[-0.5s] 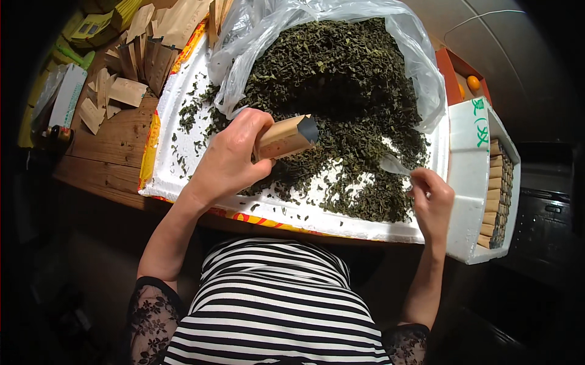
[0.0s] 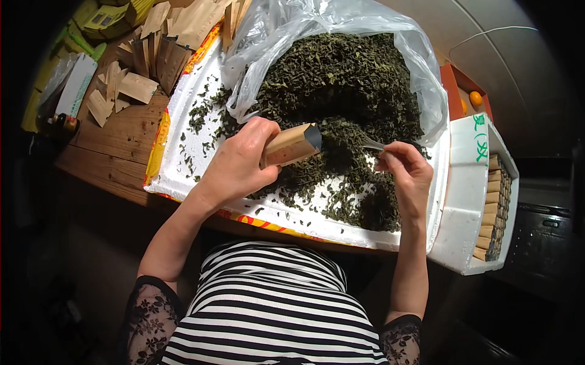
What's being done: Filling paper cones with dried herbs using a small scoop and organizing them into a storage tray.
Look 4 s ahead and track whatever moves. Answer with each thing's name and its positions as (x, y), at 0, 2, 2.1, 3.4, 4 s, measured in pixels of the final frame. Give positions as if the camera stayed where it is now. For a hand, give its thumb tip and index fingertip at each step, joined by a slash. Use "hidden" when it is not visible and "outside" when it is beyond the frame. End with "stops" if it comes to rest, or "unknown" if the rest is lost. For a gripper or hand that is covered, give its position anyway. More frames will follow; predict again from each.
brown paper pouch: (292, 145) (300, 153) (301, 154) (300, 156) (320, 164)
clear plastic spoon: (370, 143) (368, 156) (367, 157) (357, 147) (366, 179)
left hand: (271, 163)/(276, 136) (284, 171)/(289, 141) (285, 171)/(291, 141) (292, 179)/(295, 140) (307, 189)/(321, 142)
right hand: (386, 153)/(383, 147) (397, 168)/(391, 160) (392, 168)/(388, 161) (381, 186)/(384, 172) (385, 190)/(385, 175)

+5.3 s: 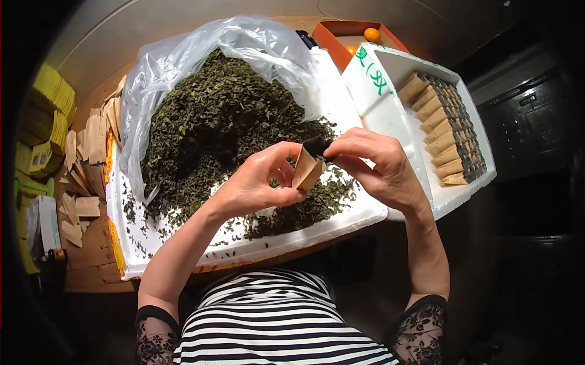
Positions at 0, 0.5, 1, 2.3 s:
brown paper pouch: (310, 165) (418, 99) (430, 100) (431, 111)
left hand: (301, 194)/(306, 158) (248, 197)/(254, 160) (189, 211)/(190, 179) (196, 222)/(196, 192)
right hand: (339, 161)/(331, 151) (442, 104)/(436, 101) (441, 96)/(442, 98) (437, 95)/(436, 89)

